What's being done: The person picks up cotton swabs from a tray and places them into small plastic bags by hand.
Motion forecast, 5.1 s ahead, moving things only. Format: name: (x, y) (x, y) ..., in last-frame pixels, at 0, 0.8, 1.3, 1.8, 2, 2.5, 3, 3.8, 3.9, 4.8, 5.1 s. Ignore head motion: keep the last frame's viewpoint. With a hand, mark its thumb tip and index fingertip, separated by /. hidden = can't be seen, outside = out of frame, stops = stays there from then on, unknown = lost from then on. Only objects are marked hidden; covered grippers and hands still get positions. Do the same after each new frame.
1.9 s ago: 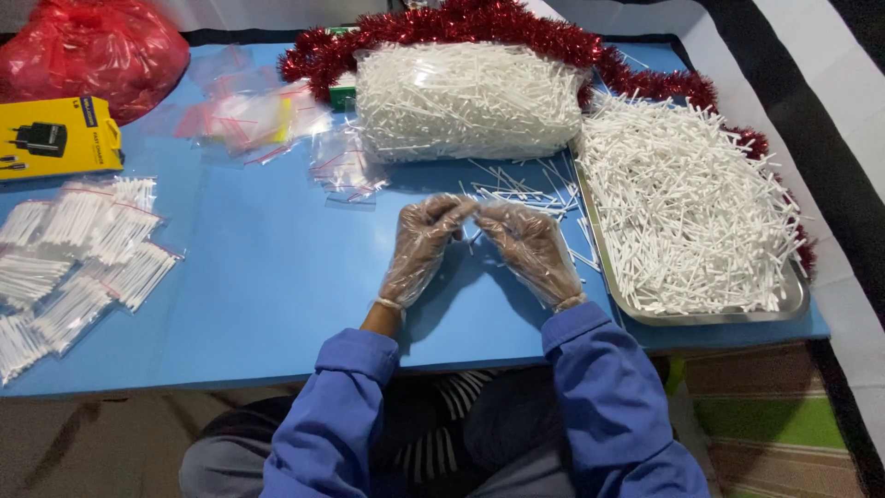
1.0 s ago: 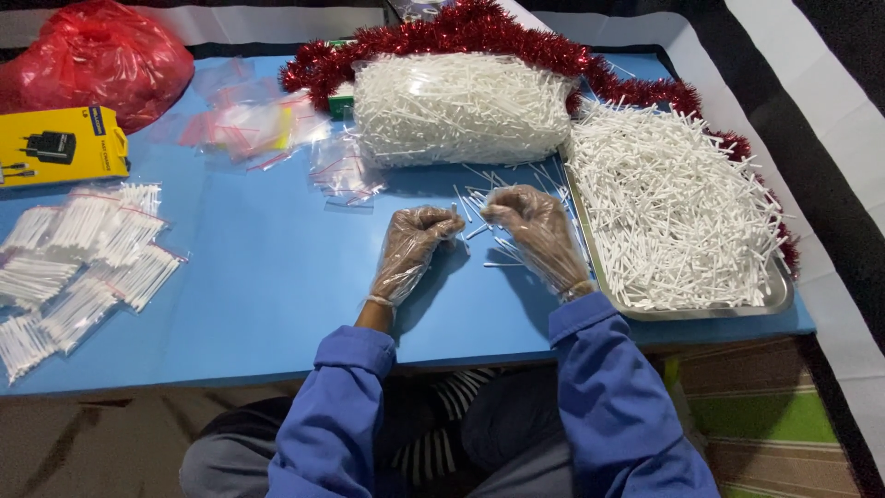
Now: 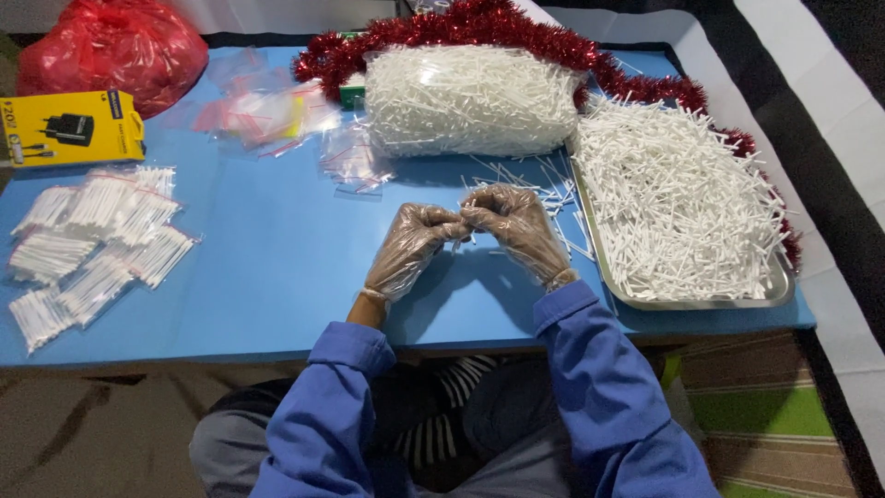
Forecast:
pair of white cotton swabs: (462, 238) (384, 275) (382, 276) (383, 279) (384, 278) (386, 277) (391, 275) (399, 272) stops
left hand: (482, 225)/(477, 220) (397, 305)/(389, 271) (396, 301)/(391, 267) (392, 306)/(386, 274) (395, 305)/(387, 275) (391, 299)/(387, 273) (409, 276)/(403, 256) (495, 249)/(492, 257) (507, 238)/(503, 249) (495, 220)/(485, 221) (492, 221)/(481, 222)
right hand: (456, 211)/(463, 204) (393, 270)/(395, 249) (394, 296)/(399, 255) (394, 296)/(399, 257) (398, 293)/(398, 251) (400, 295)/(398, 251) (497, 238)/(494, 229) (519, 227)/(517, 229) (518, 226)/(516, 225) (489, 243)/(491, 241) (483, 242)/(490, 243)

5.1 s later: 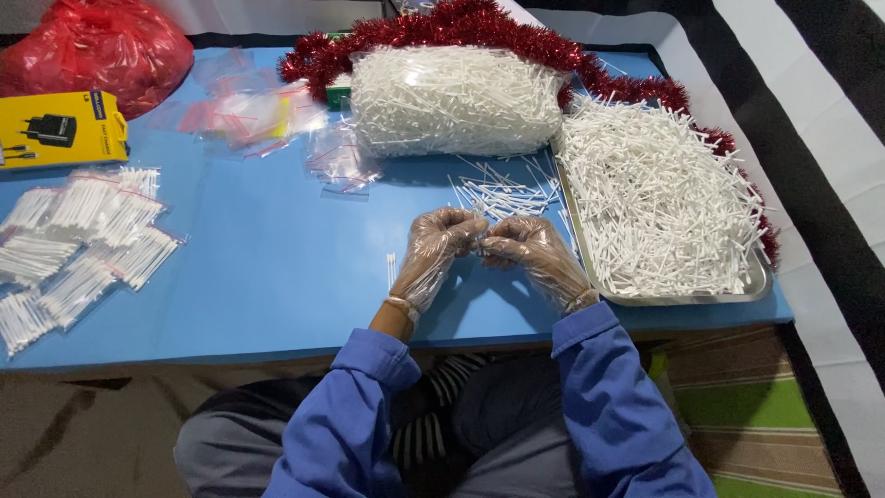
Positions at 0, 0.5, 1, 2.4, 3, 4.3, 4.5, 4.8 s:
small bunch of white cotton swabs: (480, 238) (480, 232) (477, 236) (474, 236) (473, 236) (457, 215) (453, 218) (460, 220)
left hand: (486, 222)/(475, 223) (486, 222)/(475, 223) (484, 222)/(475, 226) (480, 219)/(471, 222) (479, 221)/(471, 223) (464, 201)/(459, 204) (457, 198)/(451, 206) (468, 204)/(457, 209)
right hand: (478, 244)/(484, 244) (481, 241)/(482, 246) (501, 224)/(493, 219) (487, 221)/(491, 215) (487, 219)/(490, 214) (483, 225)/(487, 214) (489, 218)/(494, 209) (494, 214)/(499, 205)

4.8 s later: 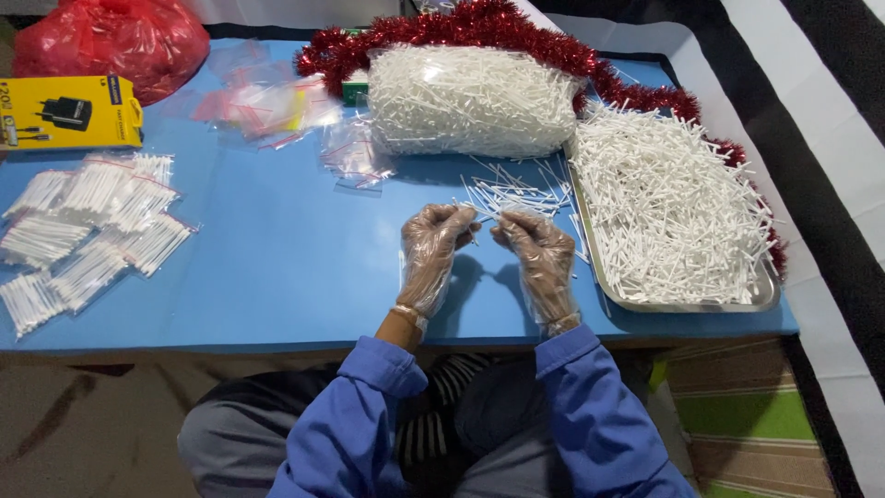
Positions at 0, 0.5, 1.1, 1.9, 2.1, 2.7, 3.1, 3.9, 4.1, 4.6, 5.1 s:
white cotton swab: (489, 216) (456, 256) (409, 277) (400, 276) (398, 276) (402, 288) stops
small bunch of white cotton swabs: (467, 223) (392, 217) (375, 262) (373, 262) (373, 263) (374, 261) (426, 247) (506, 238) (511, 238) (513, 235) (505, 234)
left hand: (476, 207)/(465, 211) (407, 205)/(402, 210) (384, 256)/(383, 260) (385, 254)/(380, 262) (385, 255)/(380, 262) (388, 253)/(384, 261) (438, 251)/(430, 255) (504, 233)/(502, 226) (516, 226)/(512, 218) (512, 224)/(513, 221) (504, 234)/(505, 229)
right hand: (502, 218)/(507, 209) (471, 243)/(465, 237) (408, 259)/(401, 251) (398, 278)/(398, 250) (395, 295)/(396, 248) (396, 279)/(399, 239) (426, 238)/(418, 239) (524, 231)/(520, 229) (518, 240)/(513, 234) (526, 235)/(517, 235) (520, 252)/(515, 229)

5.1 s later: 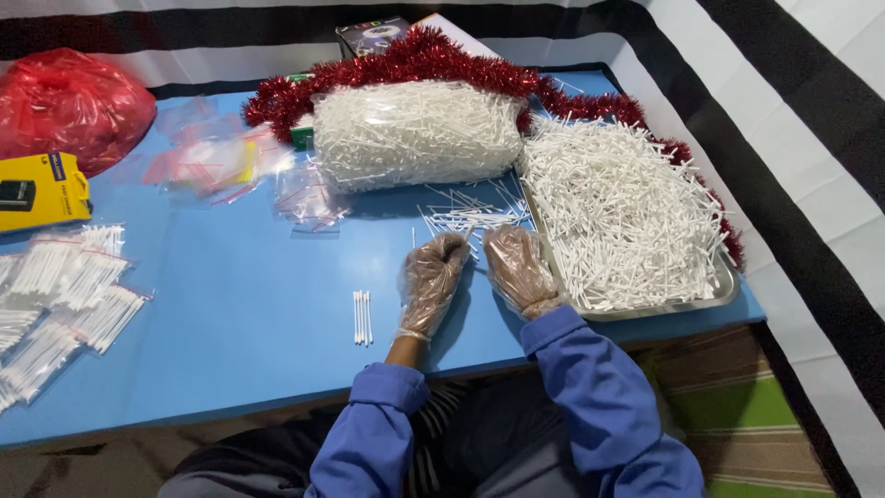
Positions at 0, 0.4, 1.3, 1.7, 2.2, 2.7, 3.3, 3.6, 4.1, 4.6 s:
small bunch of white cotton swabs: (467, 246) (468, 244) (472, 238) (474, 236) (468, 230) (472, 226) (456, 228) (466, 230) (460, 232) (440, 242)
left hand: (466, 246)/(467, 242) (472, 236)/(470, 234) (481, 239)/(477, 231) (484, 234)/(475, 221) (480, 233)/(462, 220) (476, 230)/(462, 207) (466, 236)/(461, 207) (469, 235)/(453, 201) (466, 236)/(442, 192) (465, 246)/(427, 198)
right hand: (490, 261)/(482, 239) (483, 242)/(485, 239) (470, 226)/(480, 219) (475, 225)/(478, 218) (468, 231)/(471, 218) (472, 226)/(476, 217) (463, 235)/(456, 218) (471, 227)/(479, 196) (452, 233)/(454, 221) (437, 239)/(441, 232)

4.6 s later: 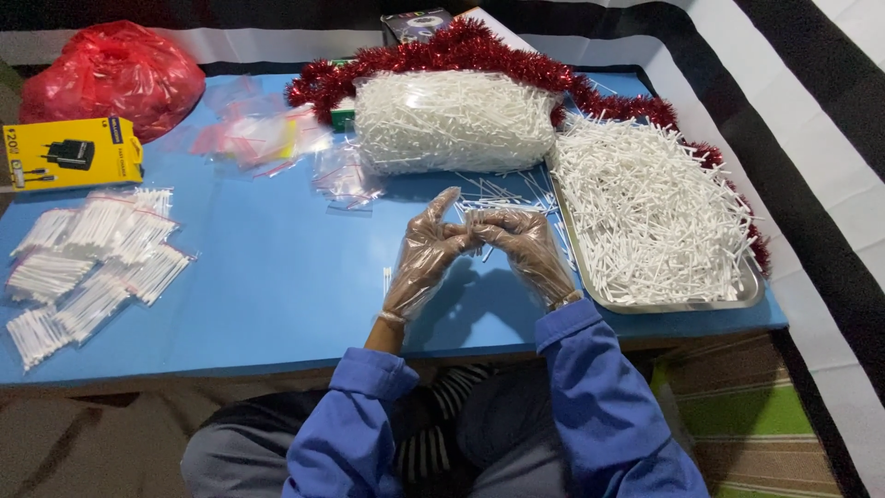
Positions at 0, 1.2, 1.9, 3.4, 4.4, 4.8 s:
small bunch of white cotton swabs: (470, 228) (390, 276) (392, 291) (386, 290) (386, 280) (386, 280)
left hand: (494, 233)/(458, 186) (398, 283)/(393, 268) (385, 301)/(378, 267) (392, 328)/(383, 289) (484, 231)/(484, 233) (498, 206)/(491, 197)
right hand: (468, 224)/(472, 218) (386, 272)/(401, 278) (394, 283)/(405, 292) (394, 296)/(396, 296) (514, 219)/(521, 228) (494, 216)/(495, 211)

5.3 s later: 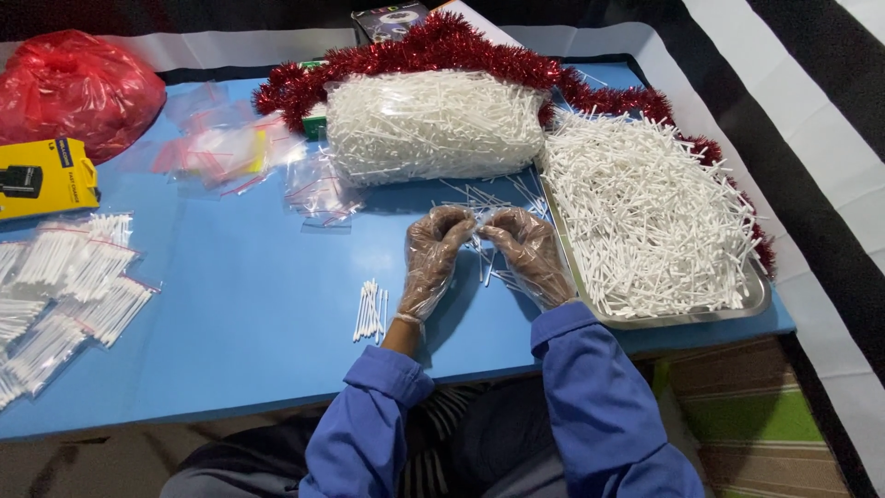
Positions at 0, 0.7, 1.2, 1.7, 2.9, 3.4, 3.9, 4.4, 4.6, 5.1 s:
small bunch of white cotton swabs: (476, 234) (472, 227) (472, 226) (482, 239) (468, 212) (467, 212) (447, 207) (455, 232) (459, 232) (462, 226)
left hand: (477, 217)/(472, 211) (471, 214)/(468, 214) (474, 213)/(469, 207) (483, 221)/(479, 215) (476, 209)/(469, 198) (473, 202)/(467, 192) (454, 201)/(453, 204) (461, 228)/(460, 226) (461, 225)/(460, 223) (471, 236)/(469, 232)
right hand: (478, 224)/(480, 221) (489, 215)/(490, 212) (495, 209)/(500, 188) (497, 205)/(502, 195) (476, 222)/(484, 219) (478, 210)/(482, 209) (500, 235)/(492, 234) (497, 233)/(488, 227) (491, 232)/(480, 231) (475, 214)/(486, 191)

